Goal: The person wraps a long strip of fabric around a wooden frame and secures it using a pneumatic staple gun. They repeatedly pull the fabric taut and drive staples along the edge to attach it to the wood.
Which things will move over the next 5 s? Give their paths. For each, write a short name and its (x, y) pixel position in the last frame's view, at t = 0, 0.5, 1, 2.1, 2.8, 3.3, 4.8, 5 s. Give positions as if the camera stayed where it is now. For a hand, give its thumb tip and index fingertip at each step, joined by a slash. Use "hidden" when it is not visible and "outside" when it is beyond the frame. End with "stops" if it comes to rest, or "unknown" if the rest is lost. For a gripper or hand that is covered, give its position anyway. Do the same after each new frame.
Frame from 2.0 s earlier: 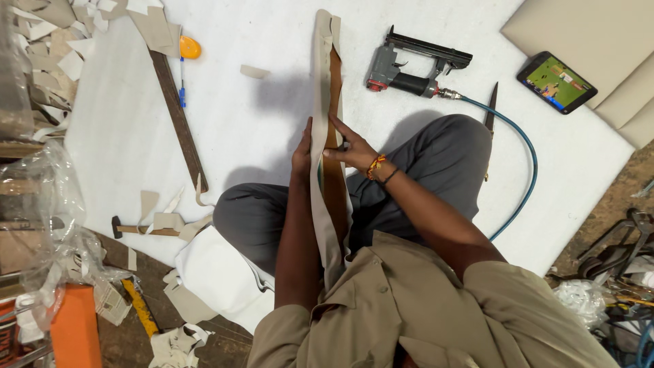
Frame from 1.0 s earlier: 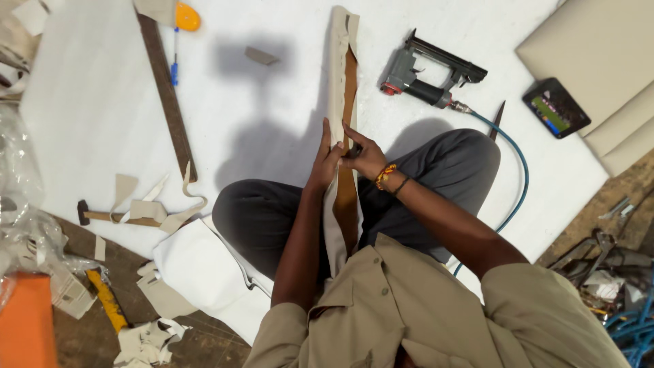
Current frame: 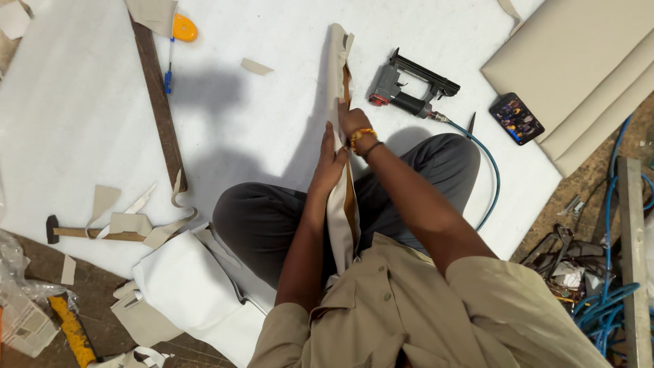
wooden board wrapped in beige fabric: (340, 146) (341, 148) (345, 152) (333, 154) (326, 152) (327, 146) (319, 148) (320, 150)
pneumatic staple gun: (410, 86) (410, 86) (410, 86) (410, 86) (410, 93) (397, 74) (400, 93) (404, 96)
left hand: (345, 148)/(327, 123) (332, 136)/(330, 122) (343, 134)/(340, 114) (339, 163)/(342, 115) (336, 166)/(324, 122) (338, 160)/(327, 121) (334, 152)/(316, 110) (331, 153)/(290, 114)
right hand: (340, 97)/(342, 123) (348, 104)/(347, 125) (355, 112)/(349, 133) (344, 118)/(337, 130) (375, 98)/(396, 74) (398, 95)/(408, 71) (371, 106)/(371, 95) (331, 127)/(319, 115)

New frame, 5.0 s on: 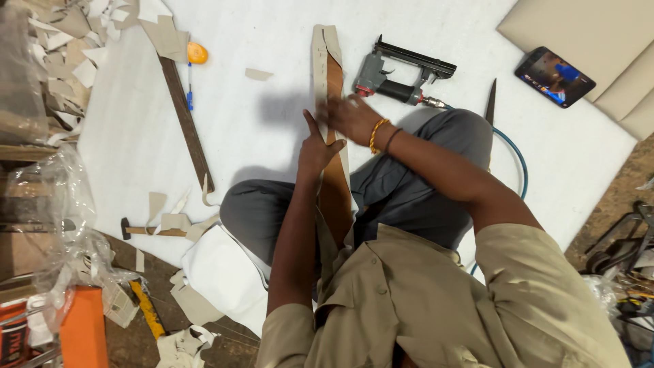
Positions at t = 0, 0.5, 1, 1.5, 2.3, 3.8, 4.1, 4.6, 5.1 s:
wooden board wrapped in beige fabric: (331, 141) (332, 145) (345, 142) (414, 132) (386, 37) (316, 157) (319, 180) (318, 184) (324, 184)
left hand: (344, 142)/(301, 111) (319, 128)/(316, 125) (332, 149)/(326, 126) (383, 156)/(380, 116) outside (292, 70)/(294, 86) (299, 104)/(300, 120) (298, 111)/(300, 126) (300, 117)/(307, 132)
right hand: (337, 116)/(324, 106) (352, 102)/(359, 87) (345, 99)/(330, 109) (358, 116)/(330, 127) (388, 52)/(343, 40) (339, 100)/(300, 109) (320, 128)/(297, 142) (321, 141)/(301, 150) (315, 135)/(326, 122)

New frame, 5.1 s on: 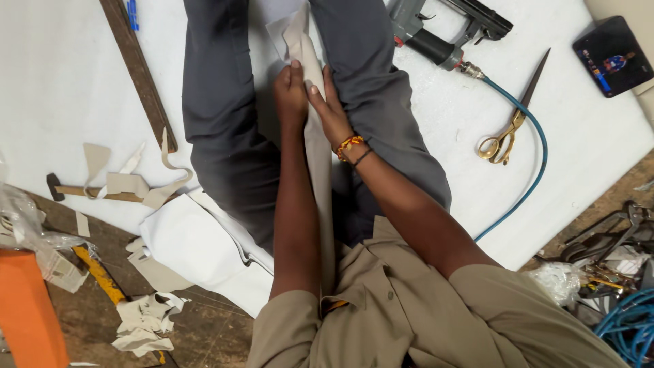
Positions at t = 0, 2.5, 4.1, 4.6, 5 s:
wooden board wrapped in beige fabric: (318, 148) (327, 137) (341, 116) (331, 134) (321, 136)
pneumatic staple gun: (445, 26) (445, 26) hidden (441, 8) (445, 34)
left hand: (295, 57)/(301, 79) (294, 36)/(296, 40) (320, 34)/(317, 35) (315, 34)/(309, 50) (307, 58)/(303, 68)
right hand: (314, 87)/(327, 67) (310, 107)/(307, 51) unknown

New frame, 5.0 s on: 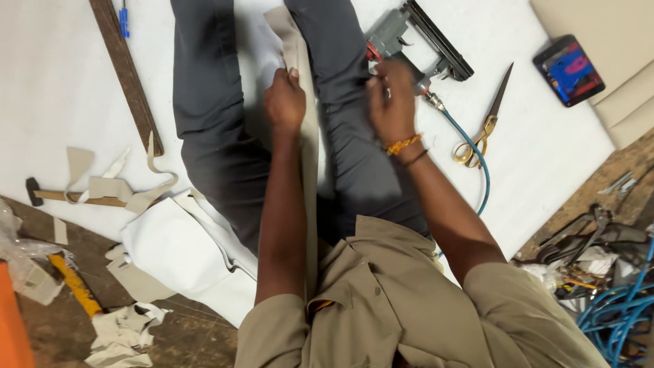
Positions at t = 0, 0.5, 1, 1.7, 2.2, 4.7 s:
wooden board wrapped in beige fabric: (308, 143) (303, 147) (304, 148) (302, 165) (310, 176) (327, 144)
pneumatic staple gun: (417, 47) (420, 68) (420, 68) (420, 68) (420, 68) (317, 90)
left hand: (296, 70)/(291, 79) (298, 81)/(289, 80) (298, 89)/(291, 92) (283, 99)/(289, 118) (281, 100)/(292, 118) (304, 81)/(307, 94)
right hand: (372, 85)/(375, 74) (289, 164)/(318, 118) (288, 167)/(315, 120) (292, 132)/(312, 101) (298, 122)/(311, 91) (329, 78)/(339, 63)

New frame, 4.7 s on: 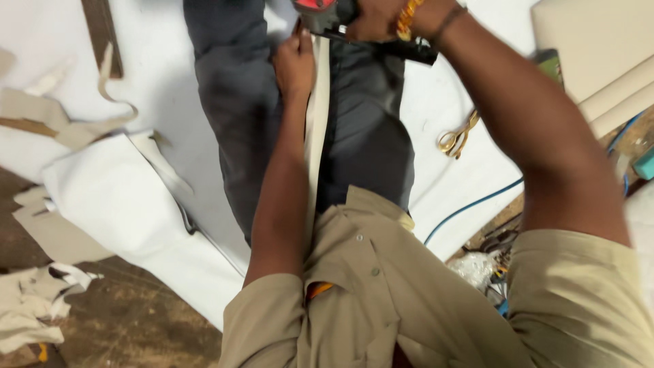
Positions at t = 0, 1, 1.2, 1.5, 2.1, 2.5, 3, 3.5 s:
wooden board wrapped in beige fabric: (318, 107) (318, 88) (320, 95) (322, 93) (312, 108) (300, 110) (297, 106) (308, 115)
pneumatic staple gun: (358, 25) (394, 14) (365, 9) (337, 2) (448, 23) (475, 43) stops
left hand: (306, 30)/(305, 48) outside/(303, 32) outside/(309, 22) (314, 10)/(312, 23) (323, 66)/(303, 77) (289, 33)/(287, 61) (289, 28)/(292, 52) (293, 39)/(297, 61)
right hand: (349, 26)/(360, 14) (405, 30)/(407, 0) (366, 18)/outside (356, 32)/(353, 17) (425, 49)/(432, 29) (336, 93)/(344, 73) (320, 73)/(305, 57) (327, 50)/(302, 57)

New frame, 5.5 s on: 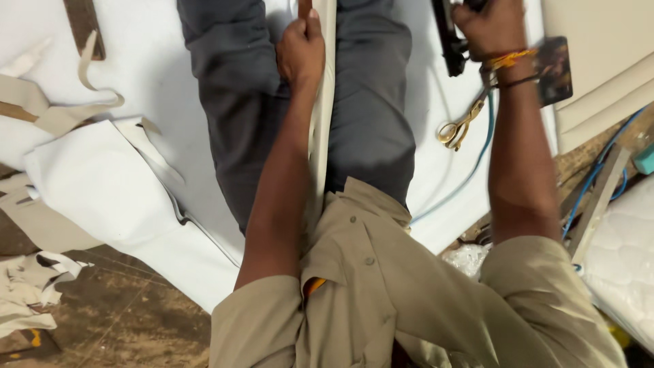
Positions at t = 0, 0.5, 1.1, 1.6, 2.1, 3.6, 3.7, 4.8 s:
wooden board wrapped in beige fabric: (323, 92) (326, 95) (313, 85) (305, 81) (298, 82) (309, 94) (310, 96) (325, 99)
pneumatic staple gun: (455, 31) (450, 9) outside (452, 28) (452, 28) (452, 28) (452, 28) (351, 19)
left hand: (312, 11)/(313, 39) (313, 14)/(316, 36) outside/(302, 30) outside/(288, 21) (290, 12)/(282, 39) (290, 33)/(290, 56) (296, 31)/(292, 55) (313, 20)/(311, 33)

